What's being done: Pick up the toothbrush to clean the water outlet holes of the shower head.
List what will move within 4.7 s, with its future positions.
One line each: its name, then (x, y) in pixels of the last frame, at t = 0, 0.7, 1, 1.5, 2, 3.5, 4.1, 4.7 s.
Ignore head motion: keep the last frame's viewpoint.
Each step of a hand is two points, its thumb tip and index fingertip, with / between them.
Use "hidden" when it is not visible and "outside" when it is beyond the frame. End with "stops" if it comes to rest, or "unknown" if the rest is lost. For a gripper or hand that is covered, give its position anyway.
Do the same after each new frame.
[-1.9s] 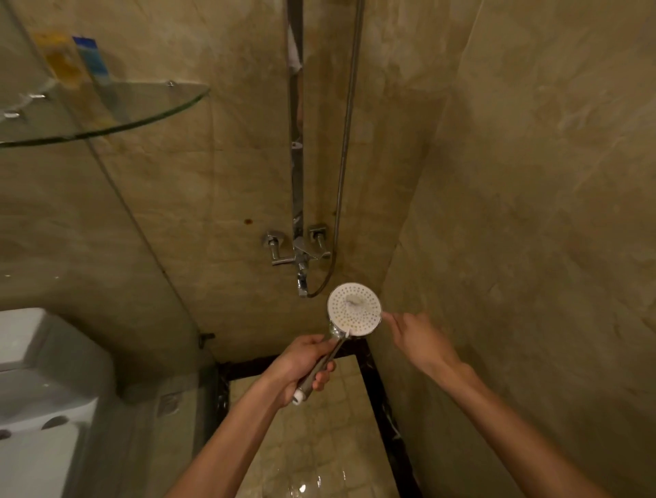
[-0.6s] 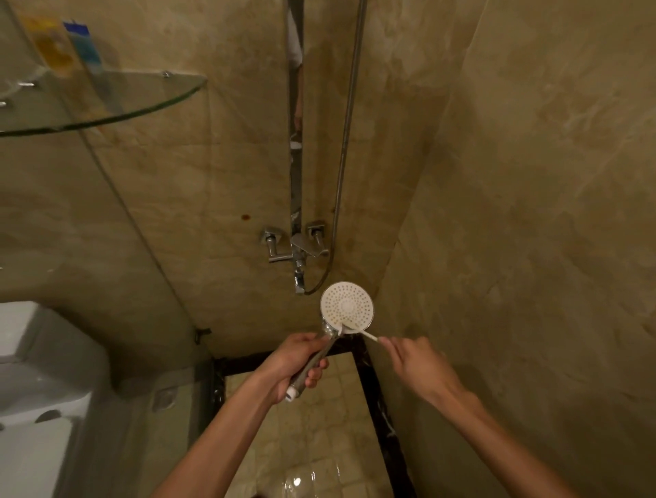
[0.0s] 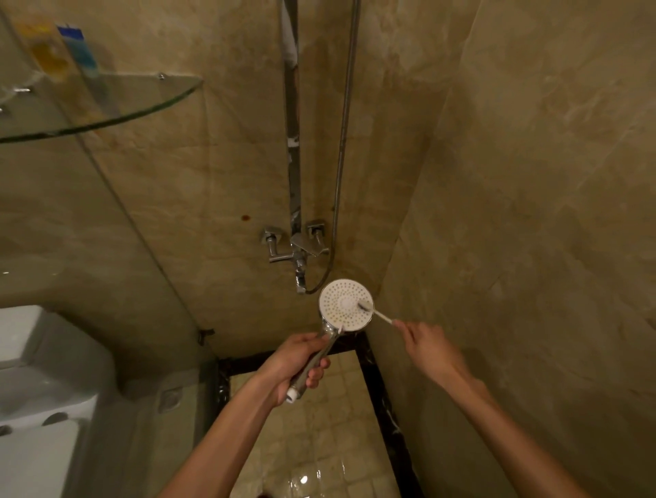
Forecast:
white and chrome shower head: (338, 317) (339, 316) (341, 318) (340, 323) (336, 324) (335, 320) (338, 324) (337, 335)
white toothbrush: (382, 316) (367, 332) (387, 309) (388, 315) (380, 323) (380, 320) (367, 336) (364, 339)
left hand: (328, 340)/(334, 342) (329, 338)/(333, 344) (332, 340)/(333, 346) (330, 344)/(331, 352) (328, 346)/(332, 352) (326, 340)/(332, 347) (328, 345)/(330, 352) (326, 354)/(326, 360)
right hand: (396, 323)/(400, 350) (378, 339)/(384, 367) (400, 314)/(403, 341) (402, 320)/(402, 344) (394, 330)/(394, 355) (393, 327)/(392, 350) (378, 344)/(375, 369) (372, 338)/(375, 363)

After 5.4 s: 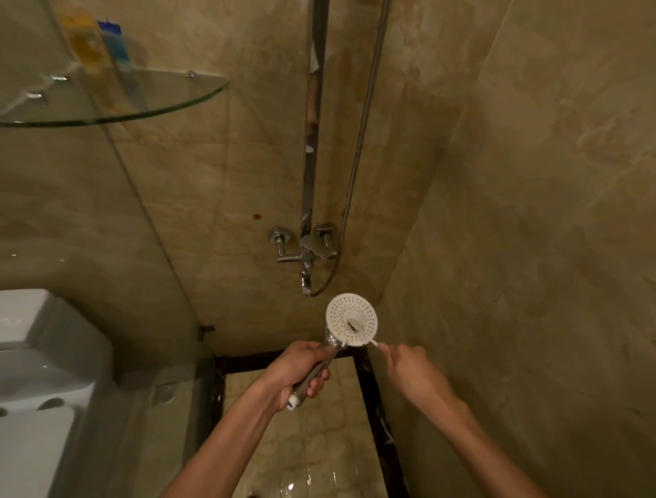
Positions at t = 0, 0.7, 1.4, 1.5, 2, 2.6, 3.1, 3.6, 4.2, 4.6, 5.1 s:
white and chrome shower head: (343, 332) (346, 332) (357, 336) (356, 339) (349, 339) (348, 337) (343, 331) (339, 335) (341, 328) (339, 324) (333, 320)
white toothbrush: (371, 340) (372, 344) (389, 322) (376, 335) (360, 339) (372, 307) (352, 329) (356, 347) (372, 335) (373, 334) (389, 307)
left hand: (332, 351)/(334, 357) (334, 351)/(337, 358) (347, 356)/(349, 362) (347, 358)/(347, 363) (340, 359)/(340, 366) (337, 356)/(340, 363) (335, 351)/(334, 357) (330, 354)/(331, 361) (331, 349)/(332, 354) (330, 345)/(333, 351) (324, 342)/(328, 347)
right hand: (381, 341)/(385, 369) (378, 345)/(383, 372) (400, 328)/(395, 343) (384, 339)/(385, 365) (370, 343)/(379, 372) (382, 314)/(379, 332) (360, 329)/(369, 357) (365, 345)/(379, 375) (386, 339)/(395, 365) (388, 339)/(395, 365) (404, 315)/(408, 345)

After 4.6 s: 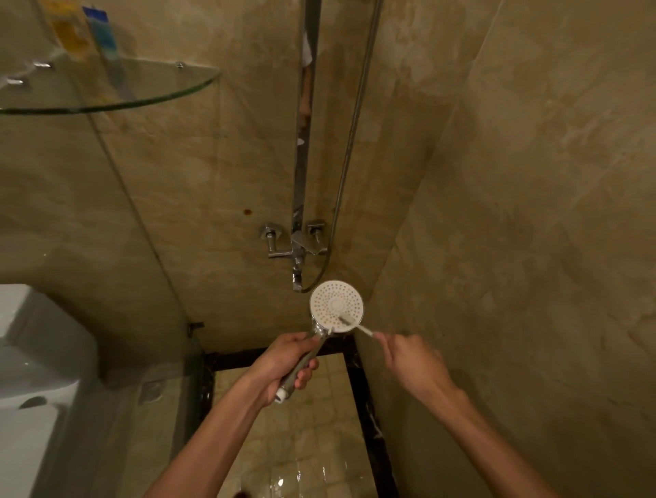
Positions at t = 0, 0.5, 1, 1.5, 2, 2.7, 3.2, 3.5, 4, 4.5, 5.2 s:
white and chrome shower head: (329, 318) (323, 314) (324, 318) (331, 324) (333, 328) (326, 327) (322, 332) (325, 326) (330, 323) (333, 324) (336, 321)
white toothbrush: (363, 329) (378, 302) (368, 315) (352, 335) (365, 322) (349, 332) (347, 325) (353, 304) (343, 311) (353, 322) (360, 323)
left hand: (320, 340)/(323, 345) (314, 336)/(318, 342) (316, 339)/(320, 346) (321, 344)/(322, 349) (323, 348)/(323, 353) (317, 348)/(318, 354) (312, 351)/(316, 355) (317, 346)/(319, 351) (320, 342)/(322, 349) (323, 343)/(325, 351) (325, 341)/(328, 346)
right hand: (377, 333)/(384, 359) (393, 309)/(397, 339) (378, 323)/(382, 352) (360, 335)/(364, 359) (372, 324)/(371, 344) (358, 333)/(367, 362) (358, 326)/(366, 353) (365, 310)/(362, 327) (351, 315)/(352, 333) (362, 327)/(362, 349) (369, 323)/(369, 343)

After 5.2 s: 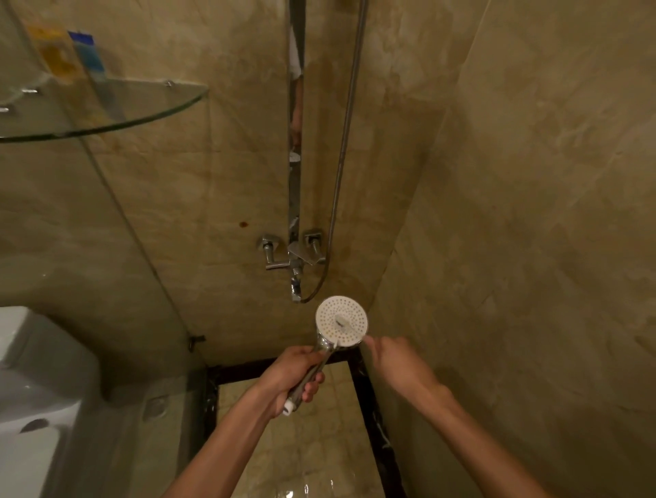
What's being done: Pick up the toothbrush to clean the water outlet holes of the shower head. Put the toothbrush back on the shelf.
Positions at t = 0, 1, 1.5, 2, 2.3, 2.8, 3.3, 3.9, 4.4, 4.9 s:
white and chrome shower head: (334, 334) (338, 333) (329, 335) (297, 309) (253, 276) (168, 233) (144, 237) (154, 233) (201, 220) (269, 165)
white toothbrush: (359, 335) (369, 315) (360, 336) (362, 261) (291, 190) (142, 99) (98, 105) (101, 104) (115, 106) (115, 106)
left hand: (324, 355)/(327, 361) (329, 354)/(327, 362) (321, 356)/(320, 364) (289, 337)/(289, 344) (245, 308)/(245, 314) (165, 263)/(168, 265) (145, 267)/(145, 270) (155, 263)/(151, 266) (200, 249)/(203, 252) (267, 194)/(272, 204)
right hand: (367, 336)/(369, 356) (384, 322)/(374, 328) (371, 338)/(376, 365) (374, 271)/(372, 286) (308, 198)/(305, 204) (163, 99)/(162, 99) (124, 104)/(117, 102) (124, 105)/(125, 94) (225, 32)/(225, 35) outside

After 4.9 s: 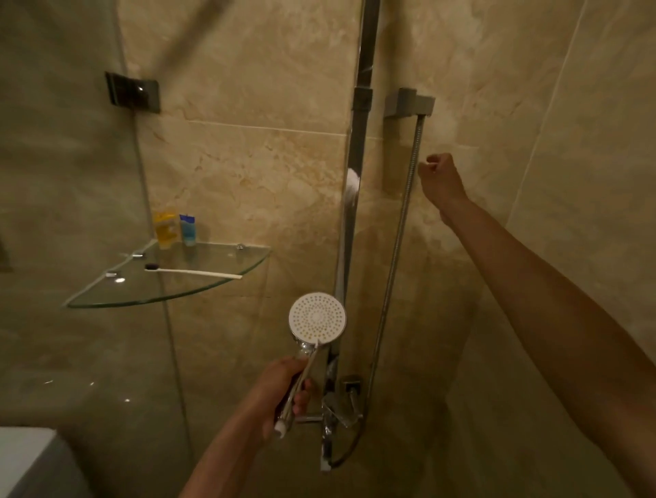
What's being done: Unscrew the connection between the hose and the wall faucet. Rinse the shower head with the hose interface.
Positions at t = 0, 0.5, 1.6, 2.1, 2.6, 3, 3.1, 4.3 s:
white and chrome shower head: (313, 333) (318, 314) (316, 322) (326, 335) (292, 405) (270, 463) (268, 478) outside
metal shower hose: (385, 308) (389, 300) (402, 295) (416, 322) outside outside outside outside
left hand: (307, 362)/(311, 375) (315, 340)/(317, 346) (317, 344)/(318, 356) (324, 361)/(329, 372) (291, 436)/(290, 446) (266, 495)/outside outside outside
right hand: (419, 161)/(426, 161) (417, 141)/(408, 147) (448, 117)/(437, 120) (451, 147)/(438, 157) (390, 338)/(382, 351) (346, 402)/(346, 417) (341, 404)/(340, 420) (331, 415)/(338, 436)

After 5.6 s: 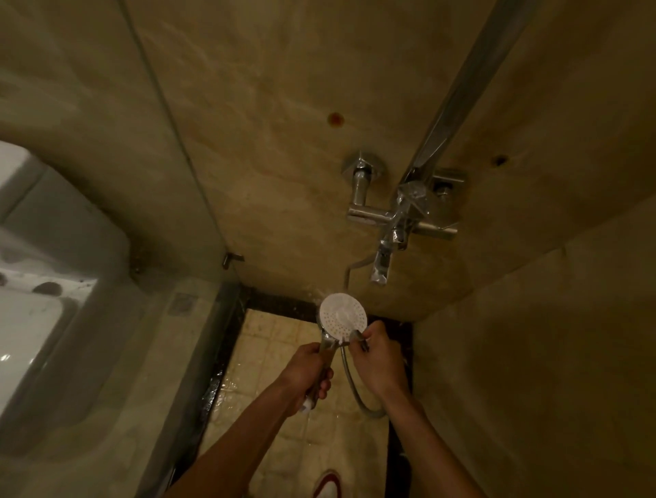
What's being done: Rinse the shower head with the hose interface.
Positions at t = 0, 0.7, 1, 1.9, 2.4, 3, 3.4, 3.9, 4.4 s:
metal shower hose: (361, 406) (363, 390) (352, 388) (365, 379) (355, 381) (358, 378) (357, 369) stops
left hand: (329, 352)/(335, 358) (334, 340)/(340, 349) (336, 340)/(340, 346) (327, 343)/(334, 345) stops
right hand: (352, 334)/(364, 341) (346, 332)/(354, 334) (360, 312)/(368, 323) (370, 324)/(376, 340) (365, 314)/(372, 326) (359, 313)/(365, 323) (351, 325)/(357, 333) (361, 326)/(368, 336) (368, 319)/(376, 330)

